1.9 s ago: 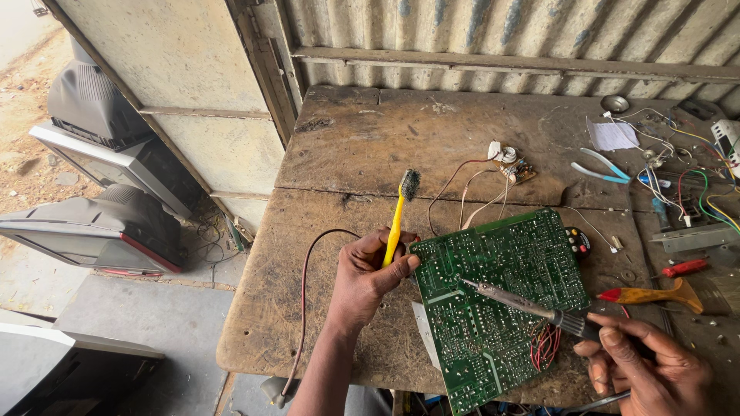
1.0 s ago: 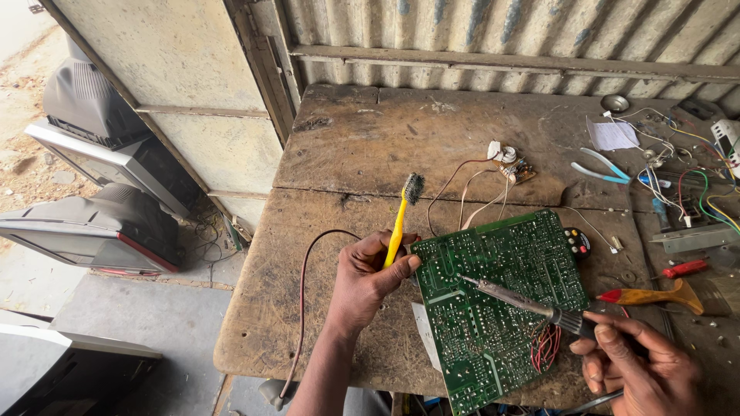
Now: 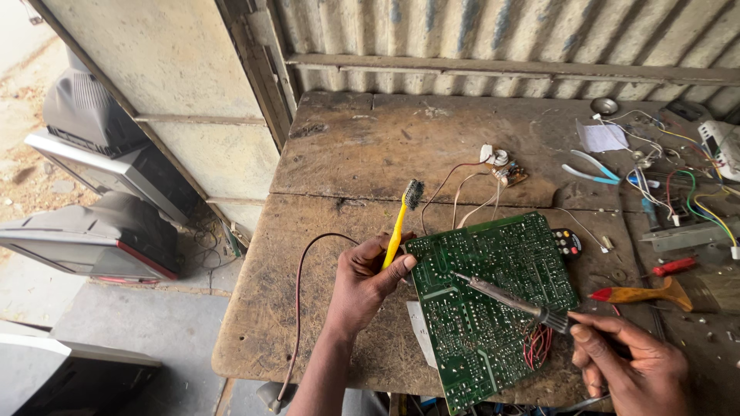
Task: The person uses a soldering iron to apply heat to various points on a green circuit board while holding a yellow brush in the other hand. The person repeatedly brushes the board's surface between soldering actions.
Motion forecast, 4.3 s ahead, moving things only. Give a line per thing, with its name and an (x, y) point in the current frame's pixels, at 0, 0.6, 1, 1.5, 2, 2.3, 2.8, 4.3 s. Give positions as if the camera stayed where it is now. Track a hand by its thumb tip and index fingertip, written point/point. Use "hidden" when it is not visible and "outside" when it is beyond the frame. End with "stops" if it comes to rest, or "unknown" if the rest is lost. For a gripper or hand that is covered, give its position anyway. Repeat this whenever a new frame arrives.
yellow toothbrush: (400, 222) (432, 268) (502, 345) (376, 228) (385, 220) (393, 222) (401, 227) (402, 228)
soldering iron: (541, 313) (545, 312) (609, 305) (571, 330) (537, 313) (534, 313) (537, 297) (535, 275)
left hand: (411, 262)/(411, 246) (424, 308)/(424, 274) (445, 341)/(449, 290) (389, 271)/(384, 243) (405, 265)/(404, 246) (415, 270)/(409, 243) (419, 274)/(412, 236) (418, 271)/(413, 236)
right hand: (580, 335)/(572, 319) (583, 335)/(572, 320) (662, 336)/(646, 329) (627, 364)/(615, 343) (588, 339)/(575, 321) (583, 335)/(570, 319) (587, 314)/(573, 296) (570, 276)/(559, 269)

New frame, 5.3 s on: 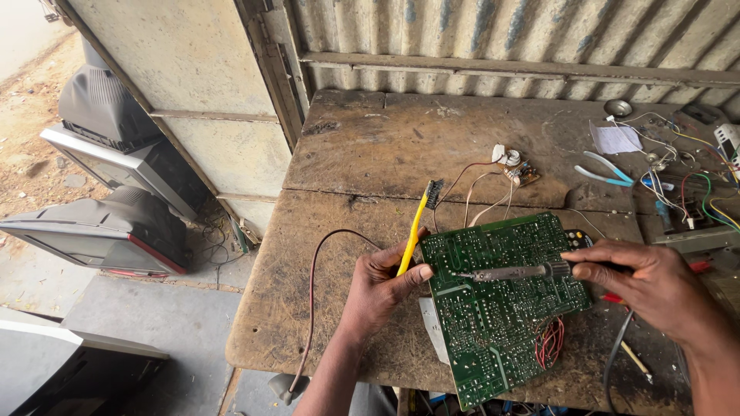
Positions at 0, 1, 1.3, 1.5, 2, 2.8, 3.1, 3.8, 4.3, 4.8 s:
yellow toothbrush: (415, 228) (404, 235) (398, 252) (406, 278) (439, 289) (474, 323) (509, 364) (401, 207) (402, 212) (406, 216)
soldering iron: (546, 269) (541, 272) (539, 278) (541, 281) (545, 290) (687, 316) (628, 307) (554, 306) (552, 304) (556, 293)
left hand: (432, 271)/(426, 233) (421, 283)/(413, 251) (402, 293)/(388, 257) (403, 323)/(394, 281) (419, 360)/(424, 300) (462, 368)/(474, 324) (454, 371)/(464, 360) (422, 253)/(424, 237) (425, 261)/(426, 235) (428, 268)/(427, 235)
right hand: (583, 276)/(569, 260) (573, 275)/(563, 258) (574, 280)/(563, 265) (578, 287)/(567, 270) (577, 301)/(567, 276) (732, 333)/(717, 322) (701, 341)/(691, 326) (610, 332)/(600, 309) (604, 325)/(595, 305) (605, 309)/(593, 287)

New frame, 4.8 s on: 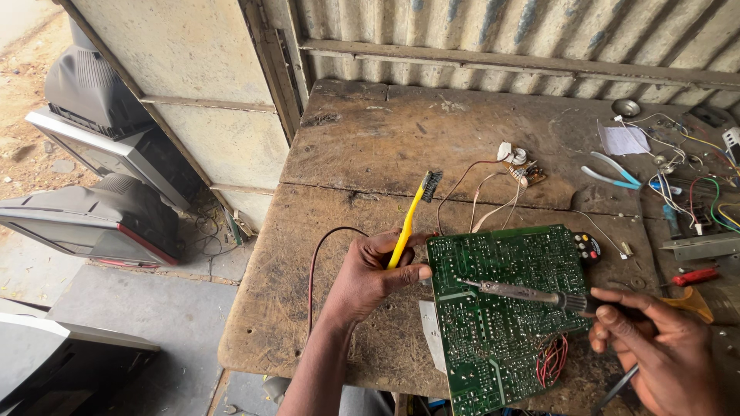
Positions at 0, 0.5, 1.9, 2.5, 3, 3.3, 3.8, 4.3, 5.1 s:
yellow toothbrush: (409, 220) (411, 224) (402, 226) (454, 278) (462, 283) (472, 289) (481, 304) (402, 208) (406, 214)
soldering iron: (560, 300) (563, 291) (550, 302) (546, 302) (543, 303) (702, 293) (625, 307) (555, 313) (545, 315)
green circuit board: (508, 315) (510, 316) (512, 315) (530, 319) (530, 319) (530, 319) (530, 319) (514, 316) (510, 312)
left hand: (432, 275)/(431, 240) (434, 278)/(434, 238) (416, 265)/(409, 233) (435, 339)/(444, 284) (445, 350)/(447, 287) (465, 351)/(465, 311) (459, 369)/(463, 335) (428, 252)/(405, 208) (430, 263)/(416, 217)
right hand: (611, 319)/(598, 295) (612, 305)/(603, 279) (591, 323)/(584, 298) (585, 325)/(579, 299) (582, 326)/(576, 300) outside (685, 351)/(677, 333) (607, 341)/(597, 318) (589, 339)/(580, 321)

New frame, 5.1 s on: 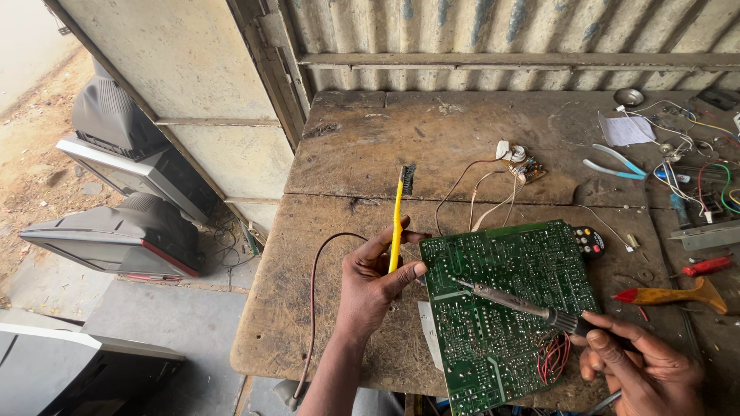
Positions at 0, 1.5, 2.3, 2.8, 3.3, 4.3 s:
yellow toothbrush: (398, 218) (404, 226) (455, 285) (512, 352) (459, 281) (409, 212)
soldering iron: (549, 314) (543, 310) (542, 313) (650, 312) (601, 311) (547, 307)
left hand: (422, 265)/(408, 221) (416, 262)/(404, 233) (438, 358)/(444, 300) (480, 382)/(486, 377) (418, 327)/(424, 336) (423, 260)/(416, 223)
right hand: (595, 338)/(586, 320) (582, 335)/(576, 310) (580, 338)/(575, 316) (724, 365)/(716, 352) (653, 346)/(645, 323) (596, 326)/(585, 306)

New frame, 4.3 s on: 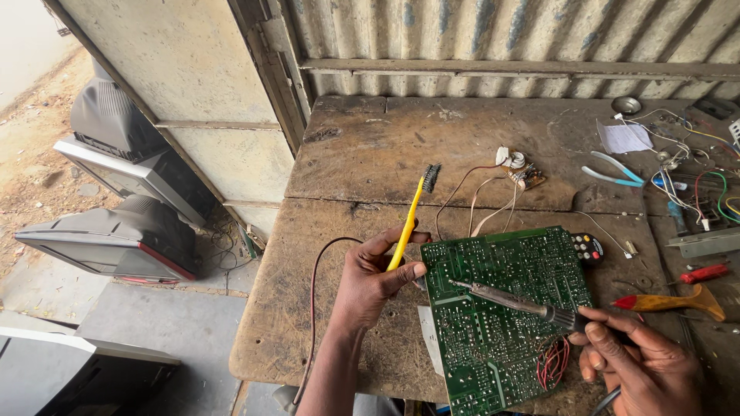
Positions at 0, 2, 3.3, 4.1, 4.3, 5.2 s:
yellow toothbrush: (410, 218) (417, 224) (419, 224) (417, 225) (417, 225) (421, 256)
soldering iron: (548, 313) (532, 345) (528, 349) (536, 331) (539, 324) (530, 326)
left hand: (425, 267)/(418, 229) (425, 269)/(423, 234) (428, 269)/(425, 236) (427, 270)/(422, 236) (428, 269)/(423, 236) (417, 321)/(408, 276)
right hand: (598, 333)/(586, 313) (566, 402)/(551, 379) (561, 400)/(555, 376) (569, 363)/(569, 339) (571, 351)/(569, 332) (563, 357)/(558, 333)

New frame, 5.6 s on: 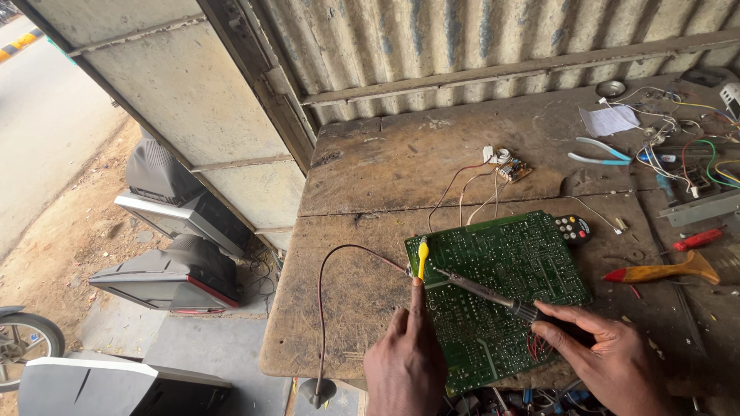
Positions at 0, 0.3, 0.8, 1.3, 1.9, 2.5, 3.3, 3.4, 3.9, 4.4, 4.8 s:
yellow toothbrush: (421, 267) (429, 272) (479, 326) (442, 277) (369, 213) (396, 225) stops
soldering iron: (515, 305) (512, 305) (560, 290) (598, 293) (546, 304) (542, 312) (539, 325) (536, 331) (548, 337) (535, 318) (534, 310)
left hand: (419, 326)/(410, 282) (431, 340)/(418, 289) (447, 363)/(438, 310) (431, 341)/(445, 303) (381, 236)/(386, 225) (404, 260)/(405, 242) (406, 259)/(403, 252) (406, 259)/(403, 253) (406, 259)/(405, 249) stops
right hand: (546, 333)/(543, 311) (543, 332)/(541, 313) (611, 333)/(606, 304) (649, 342)/(646, 314) (595, 332)/(585, 308) (591, 336)/(579, 311) (590, 359)/(577, 331) (587, 366)/(564, 353) (604, 362)/(580, 348) (587, 357)/(574, 324) (582, 338)/(568, 311)

